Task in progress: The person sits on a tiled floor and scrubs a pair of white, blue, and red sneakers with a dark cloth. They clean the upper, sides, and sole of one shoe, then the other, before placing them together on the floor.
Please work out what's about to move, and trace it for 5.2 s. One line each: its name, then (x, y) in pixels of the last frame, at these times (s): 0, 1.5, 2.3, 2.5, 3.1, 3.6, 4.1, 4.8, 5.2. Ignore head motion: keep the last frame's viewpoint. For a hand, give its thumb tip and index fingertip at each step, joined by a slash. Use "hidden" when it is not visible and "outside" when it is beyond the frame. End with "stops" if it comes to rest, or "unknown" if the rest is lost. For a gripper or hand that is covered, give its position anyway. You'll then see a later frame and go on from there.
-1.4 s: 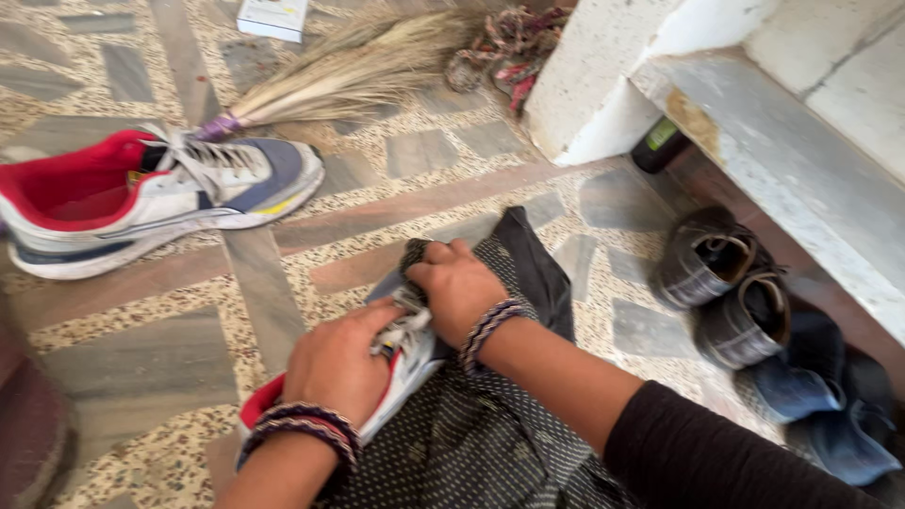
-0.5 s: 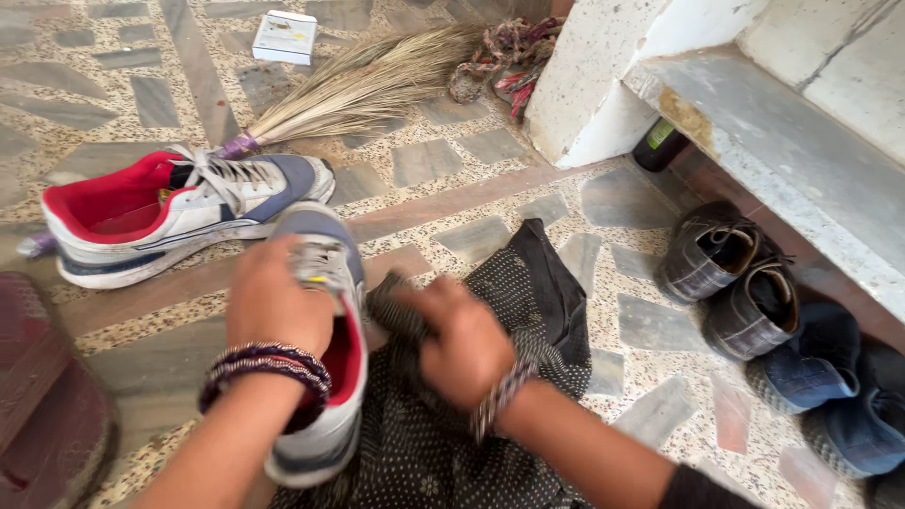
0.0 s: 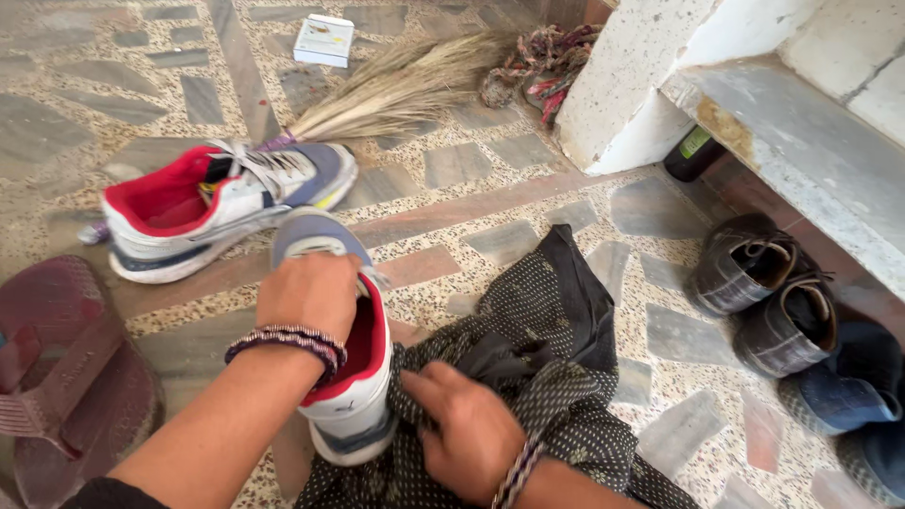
white, blue and red sneaker: (337, 328) (335, 280) (354, 295) (346, 301) (318, 344) (315, 341) (315, 334) (309, 333) (305, 334)
dark dotted cloth: (516, 382) (481, 418) (500, 414) (505, 409) (506, 406) (499, 408) (501, 402) (495, 400) (514, 403)
left hand: (339, 275)/(349, 269) (441, 342)/(416, 340) (448, 369)/(425, 349) (456, 334)/(429, 338) (469, 310)/(440, 319) (470, 307)/(440, 314) (467, 301)/(442, 309) (462, 279)/(439, 277) (457, 279)/(421, 279)
right hand: (432, 433)/(407, 377) (479, 364)/(453, 331) (504, 397)/(482, 352) (500, 369)/(488, 325) (520, 356)/(495, 312) (517, 368)/(487, 320) (517, 366)/(486, 319) (509, 364)/(494, 315) (487, 383)/(465, 332)

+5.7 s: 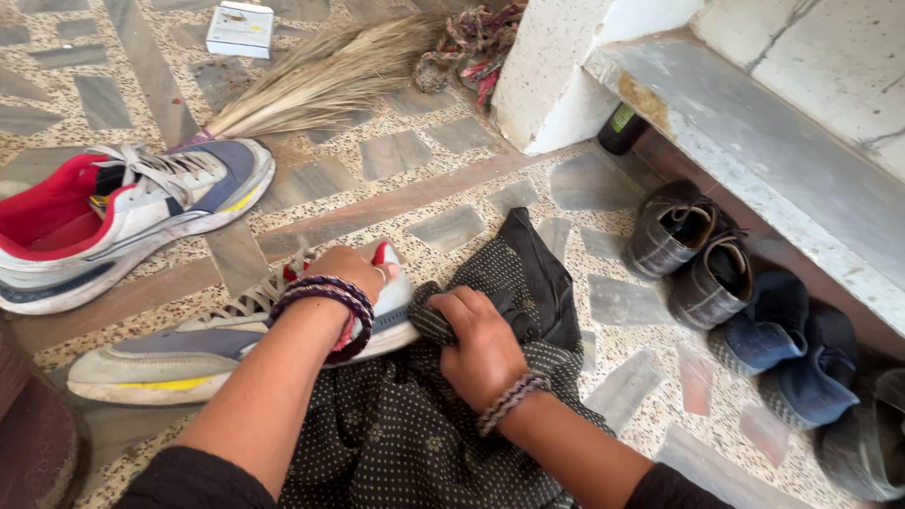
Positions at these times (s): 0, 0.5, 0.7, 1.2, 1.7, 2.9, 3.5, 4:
white, blue and red sneaker: (233, 344) (225, 338) (234, 335) (329, 222) (353, 181) stops
white, blue and red sneaker: (127, 221) (127, 221) (127, 221) (127, 221) (127, 221) (127, 221) (167, 217) (235, 339)
dark dotted cloth: (445, 389) (439, 390) (435, 394) (424, 387) (435, 387) (382, 405) (367, 401) (375, 414)
left hand: (396, 267)/(359, 273) (390, 264)/(359, 266) (395, 266)/(372, 256) (385, 271)/(393, 262) (377, 276)/(395, 259) (234, 277)/(210, 253) (150, 259)/(153, 250) (220, 381)/(234, 376)
right hand: (458, 342)/(432, 301) (456, 343)/(431, 300) (439, 362)/(412, 316) (466, 304)/(469, 275) (460, 303)/(449, 267) (299, 309)/(297, 282) (272, 297)/(276, 275) (368, 278)/(374, 250)

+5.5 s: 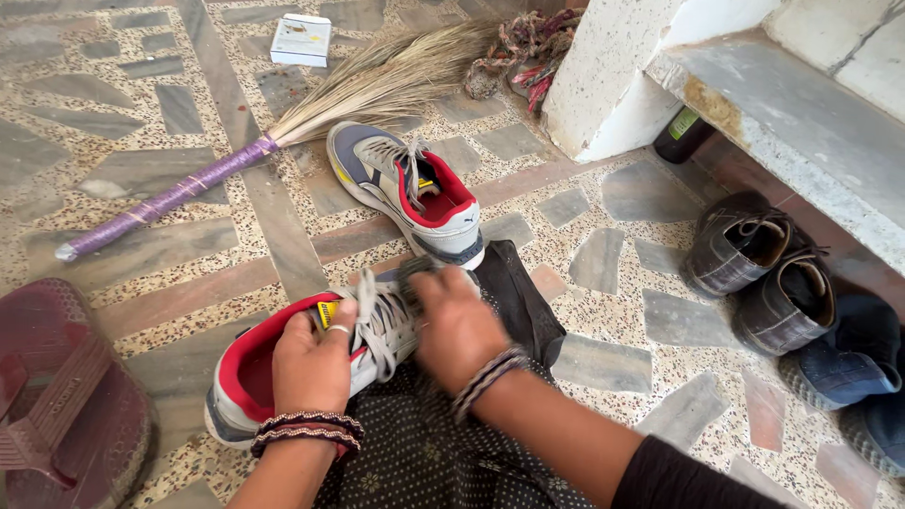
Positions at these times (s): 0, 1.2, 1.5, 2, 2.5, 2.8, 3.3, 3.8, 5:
white, blue and red sneaker: (346, 346) (350, 344) (351, 347) (346, 348) (354, 353) (358, 352) (361, 355) (378, 348) (377, 374)
dark dotted cloth: (445, 424) (457, 412) (464, 414) (462, 412) (455, 430) (451, 432) (468, 424) (459, 428) (469, 436)
left hand: (348, 302)/(345, 321) (416, 364)/(396, 273) (423, 365)/(395, 281) (429, 350)/(395, 273) (368, 321)/(318, 343) (381, 289)/(380, 309) (381, 307)/(391, 308) (388, 301)/(400, 294) (367, 299)/(369, 328)
right hand: (428, 319)/(416, 276) (477, 305)/(454, 275) (492, 295)/(474, 261) (457, 316)/(436, 290) (455, 324)/(433, 285) (452, 320)/(431, 288) (469, 300)/(445, 259) (486, 317)/(466, 264) (471, 313)/(448, 258)

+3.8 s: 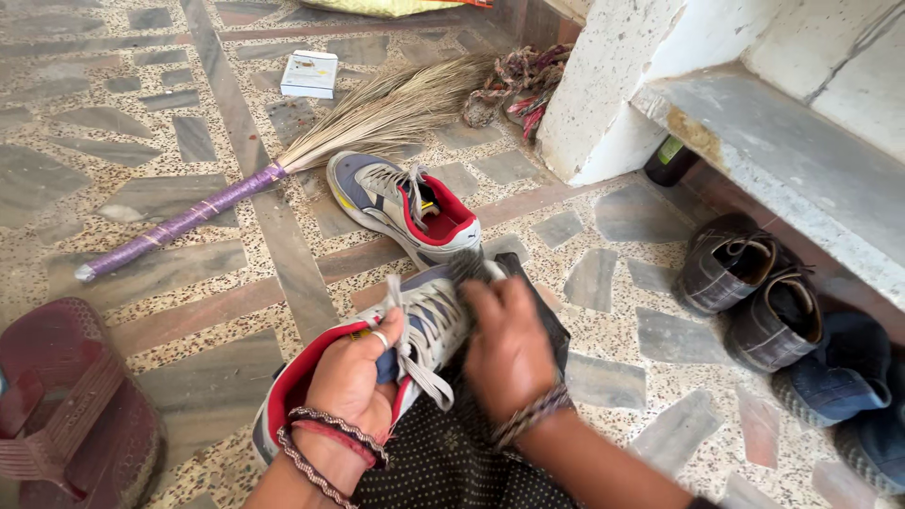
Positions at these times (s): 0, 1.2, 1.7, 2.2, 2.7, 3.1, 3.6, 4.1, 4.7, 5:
white, blue and red sneaker: (382, 361) (379, 387) (363, 392) (433, 295) (621, 306) (742, 333) (735, 331) (613, 363) (627, 402) (575, 473)
dark dotted cloth: (460, 438) (469, 445) (461, 449) (495, 425) (568, 484) outside outside outside outside outside
left hand: (391, 316)/(402, 310) (371, 314)/(373, 343) (367, 312)/(363, 329) (462, 233)/(434, 237) (658, 241)/(622, 237) (805, 261)/(745, 245) (804, 268)/(753, 256) (625, 319)/(614, 313) (679, 365)/(661, 362) (649, 445)/(628, 424)
right hand: (485, 331)/(465, 280) (471, 327)/(448, 274) (473, 321)/(447, 282) (527, 318)/(537, 283) (635, 452)/(629, 405) outside (805, 442)/(797, 413) (673, 448)/(663, 420) outside outside

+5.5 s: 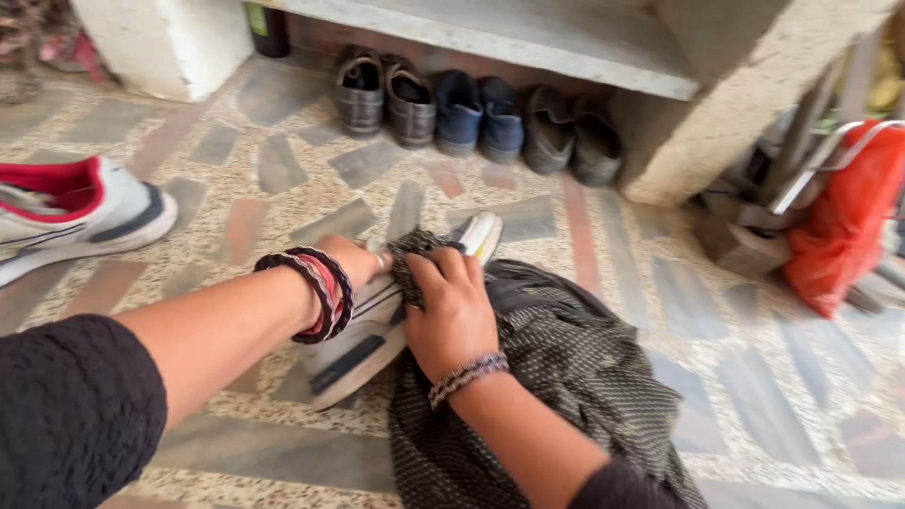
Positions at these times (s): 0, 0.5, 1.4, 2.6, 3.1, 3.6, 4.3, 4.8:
white, blue and red sneaker: (385, 311) (364, 298) (373, 293) (369, 286) (366, 290) (333, 305) (228, 324) (222, 322)
dark dotted cloth: (544, 375) (523, 384) (515, 365) (513, 378) (519, 387) (508, 373) (435, 353) (427, 350)
left hand: (391, 257)/(370, 271) (348, 267)/(325, 272) (356, 223)/(342, 285) (339, 297)/(314, 288) (339, 297)/(309, 280) (264, 299)/(256, 295) (190, 324)/(174, 310) (185, 331)/(152, 335)
right hand: (417, 307)/(409, 254) (414, 297)/(390, 266) (387, 320)/(373, 283) (358, 421)/(331, 396) (366, 387)/(338, 365) (328, 374)/(314, 358) (224, 359)/(210, 340) (248, 336)/(218, 323)

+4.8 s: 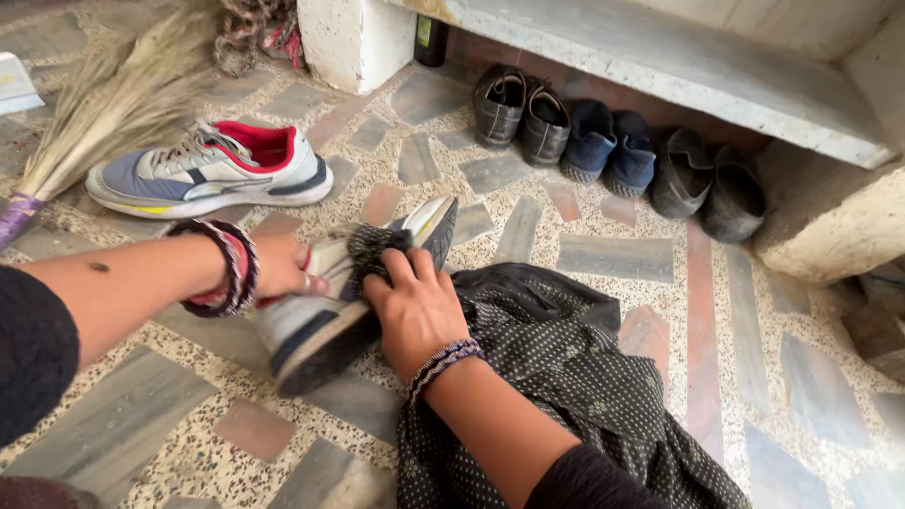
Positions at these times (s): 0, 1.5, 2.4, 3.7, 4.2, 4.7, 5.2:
white, blue and red sneaker: (353, 294) (348, 305) (326, 304) (319, 301) (327, 298) (314, 295) (305, 299)
dark dotted cloth: (544, 382) (536, 393) (506, 385) (483, 387) (498, 381) (489, 378) (477, 382)
left hand: (327, 292)/(299, 286) (316, 394)/(296, 287) (245, 417)/(250, 349) (240, 403)/(233, 308) (251, 403)/(225, 308) (251, 393)/(232, 304) (239, 402)/(219, 312)
right hand: (392, 312)/(373, 293) (393, 332)/(369, 311) (280, 384)/(272, 359) (251, 392)/(239, 349) (272, 351)/(261, 323) (263, 362)/(249, 345) (247, 374)/(236, 350)

